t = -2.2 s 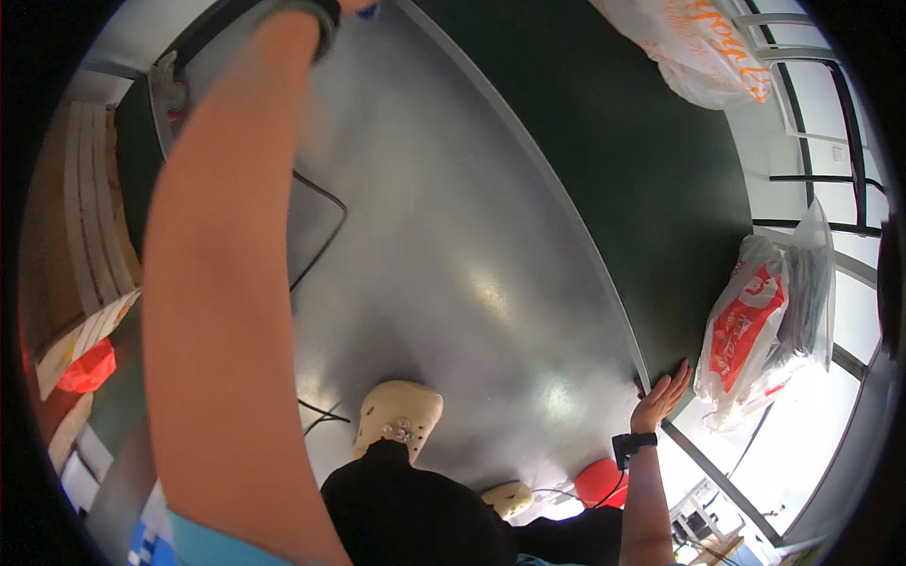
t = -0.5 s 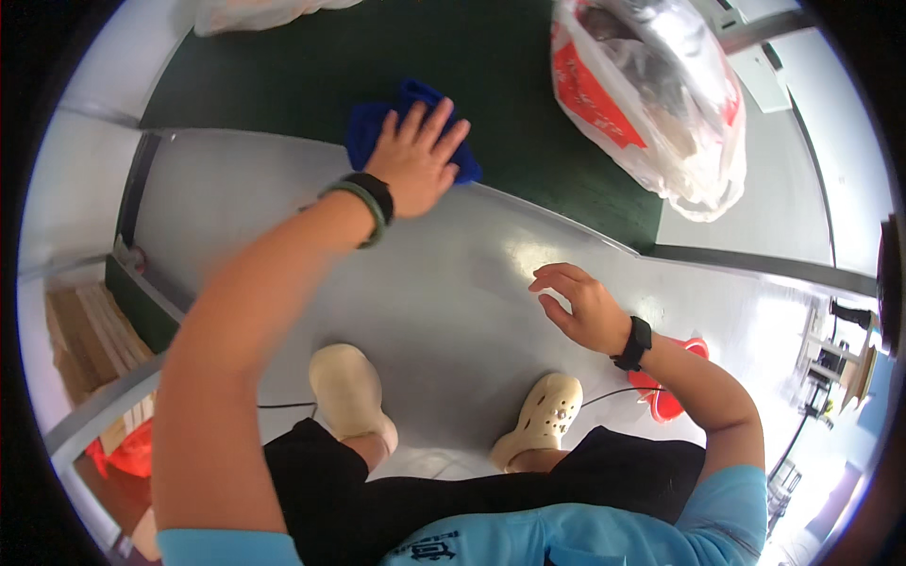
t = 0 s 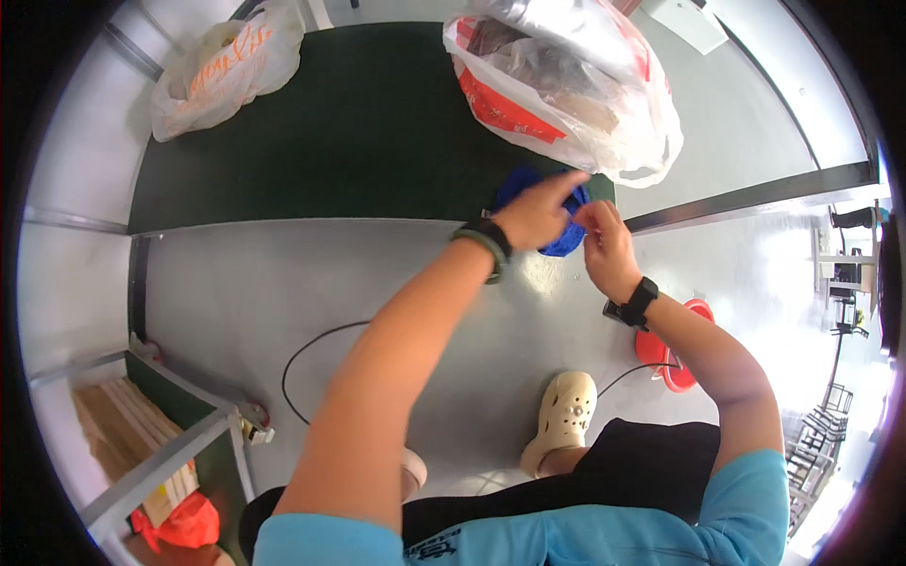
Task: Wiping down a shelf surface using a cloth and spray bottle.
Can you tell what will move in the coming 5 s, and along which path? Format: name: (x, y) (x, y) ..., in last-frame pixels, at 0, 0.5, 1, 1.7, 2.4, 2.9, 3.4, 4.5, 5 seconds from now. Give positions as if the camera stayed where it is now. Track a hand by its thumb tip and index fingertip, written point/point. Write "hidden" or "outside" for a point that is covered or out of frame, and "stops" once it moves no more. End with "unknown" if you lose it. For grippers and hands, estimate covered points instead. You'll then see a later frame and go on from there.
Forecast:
blue cloth: (545, 212) (584, 210) (539, 184) (503, 156) (587, 218) (365, 187) (603, 231) (324, 190) (399, 196)
left hand: (568, 215)/(586, 175) (335, 205)/(329, 159) (295, 184)/(280, 152) (263, 164)/(246, 139) (263, 166)/(245, 146) stops
right hand: (585, 231)/(575, 213) (548, 221)/(571, 183) (495, 182)/(494, 142) (480, 144)/(486, 109) (577, 194)/(587, 166) (360, 210)/(344, 173) (576, 176)/(577, 148) (331, 213)/(313, 178) (486, 169)/(479, 142)

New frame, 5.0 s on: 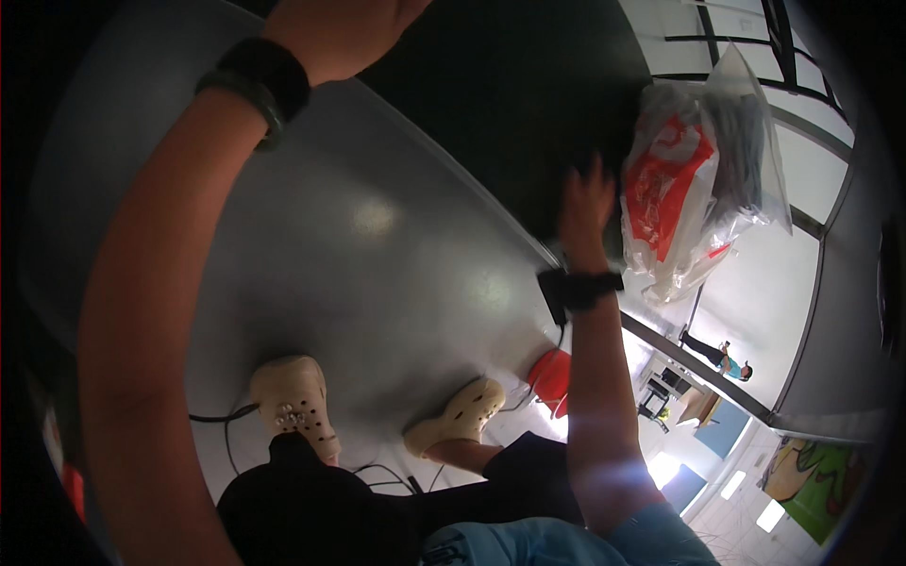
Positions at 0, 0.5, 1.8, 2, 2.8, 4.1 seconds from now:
blue cloth: (519, 181) (554, 236) (584, 282) (603, 297) hidden (579, 308)
right hand: (554, 186)/(568, 160) (537, 261)/(570, 217) (583, 284)/(604, 264) (613, 251)/(612, 243) (545, 187)/(583, 154) (579, 312)/(588, 283)

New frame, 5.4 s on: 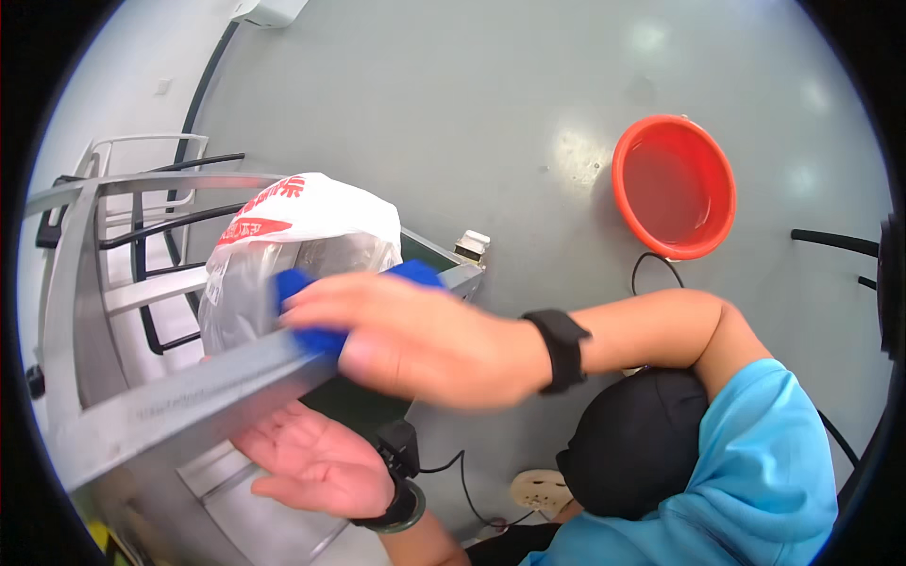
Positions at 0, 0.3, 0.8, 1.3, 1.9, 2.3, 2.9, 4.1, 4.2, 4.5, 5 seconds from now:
blue cloth: (347, 300) (417, 292) (425, 289) (472, 383) (430, 325) (436, 447) (423, 387) (431, 157) (419, 150) (375, 177) (352, 136)
filled white plastic bag with red print: (294, 255) (294, 255) (304, 251) (317, 273) (379, 384) (406, 490) (468, 488) (449, 484) stops
left hand: (244, 492)/(214, 390) (278, 412)/(262, 359) (216, 376)/(182, 391) (275, 346)/(272, 339) (337, 448)/(326, 429) (460, 532)/(437, 546) (519, 541)/(507, 539) (451, 522)/(436, 514) (451, 521)/(437, 514) (458, 523)/(445, 514) (464, 521)/(449, 515)
right hand: (374, 364)/(324, 315) (414, 340)/(372, 285) (440, 319)/(409, 273) (404, 369)/(429, 324) (369, 320)/(391, 288) (402, 447)/(403, 441) (402, 392)/(385, 371) (454, 169)/(433, 165) (438, 164)/(417, 159) (356, 186)/(361, 170) (347, 145)/(334, 140)

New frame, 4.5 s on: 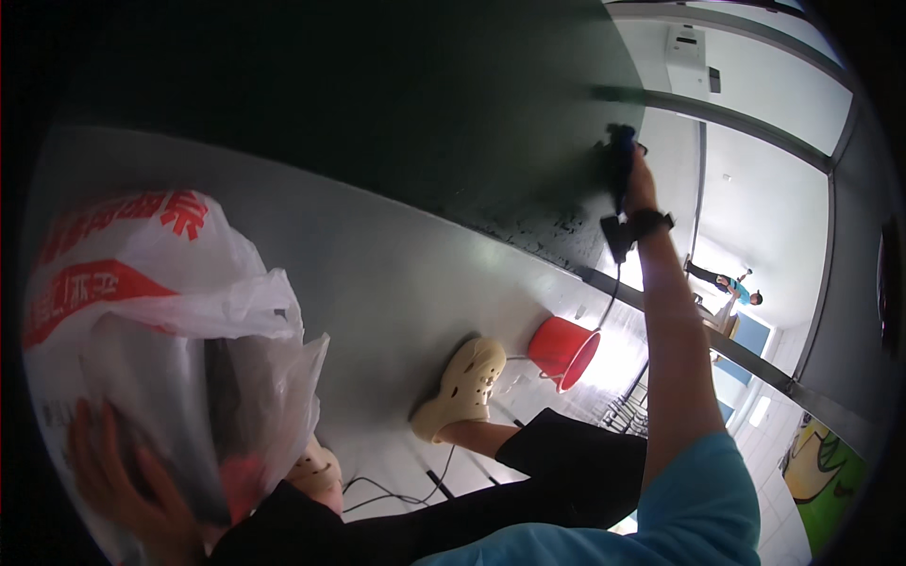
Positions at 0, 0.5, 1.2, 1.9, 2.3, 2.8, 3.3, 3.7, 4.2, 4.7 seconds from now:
blue cloth: (621, 158) (628, 123) (605, 50) (561, 98) (614, 70) outside (614, 67) (422, 32) outside (545, 43)
filled white plastic bag with red print: (170, 361) (171, 358) (170, 347) (165, 345) (165, 342) (169, 344) (162, 342) (159, 342) (150, 345) hidden
left hand: (128, 450)/(101, 404) (134, 448)/(104, 407) (144, 446)/(111, 406) (153, 437)/(118, 398) (156, 436)/(121, 399) (152, 440)/(121, 400) (158, 441)/(124, 403) (157, 436)/(123, 396) (166, 437)/(134, 396) unknown
right hand: (632, 149)/(622, 138) (626, 116)/(627, 100) (599, 32)/(595, 15) (555, 134)/(556, 82) (609, 65)/(612, 55) outside (609, 53)/(607, 45) (387, 95)/(365, 22) outside (543, 58)/(544, 16)

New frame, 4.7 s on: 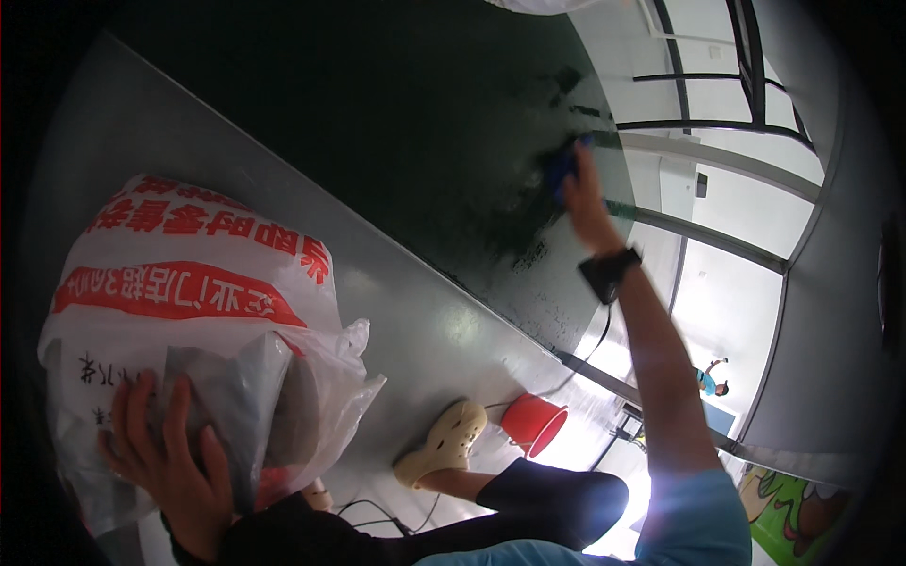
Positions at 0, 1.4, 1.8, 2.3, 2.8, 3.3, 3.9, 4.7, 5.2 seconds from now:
blue cloth: (571, 167) (583, 213) (520, 236) (575, 324) (587, 281) (596, 160) (558, 63) (548, 42) (405, 172)
filled white plastic bag with red print: hidden (216, 348) (215, 354) (214, 354) (208, 354) (209, 342) (202, 346) stops
right hand: (565, 180)/(574, 143) (571, 227)/(575, 203) (472, 250)/(485, 198) (561, 330)/(579, 308) (584, 281)/(596, 265) (587, 165)/(591, 148) (558, 64)/(563, 43) (529, 52)/(538, 20) (376, 218)/(364, 144)

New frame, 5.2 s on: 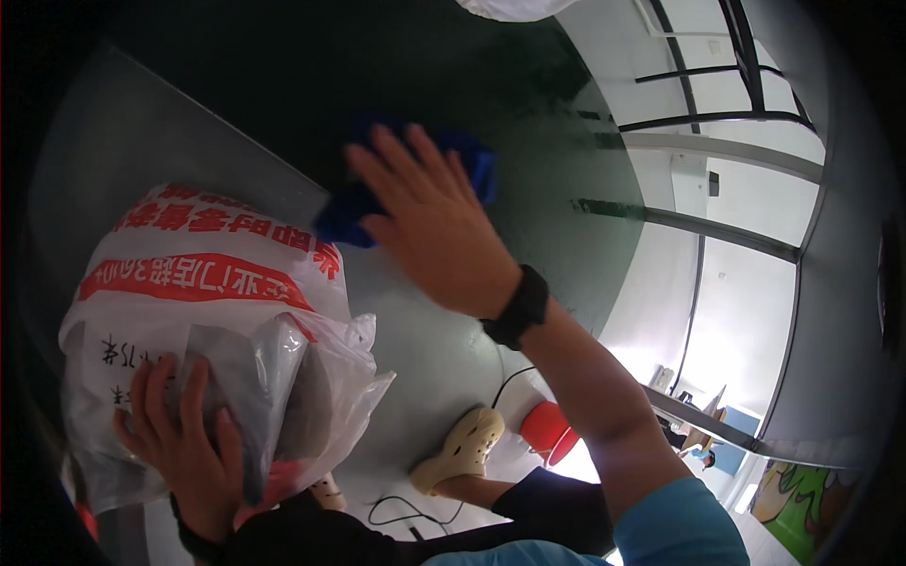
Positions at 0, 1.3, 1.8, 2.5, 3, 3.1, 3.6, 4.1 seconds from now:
blue cloth: (408, 177) (577, 131) (594, 140) (504, 193) (594, 316) (584, 319) (507, 283) (471, 251)
filled white plastic bag with red print: (215, 337) (221, 336) (224, 339) (230, 351) (230, 358) (230, 357) (222, 358) (212, 362)
right hand: (383, 221)/(368, 152) (564, 143)/(570, 115) (588, 145)/(599, 124) (450, 206)/(463, 145) (590, 319)/(603, 306) (578, 322)/(592, 311) (479, 312)/(490, 268) (431, 274)/(439, 220)

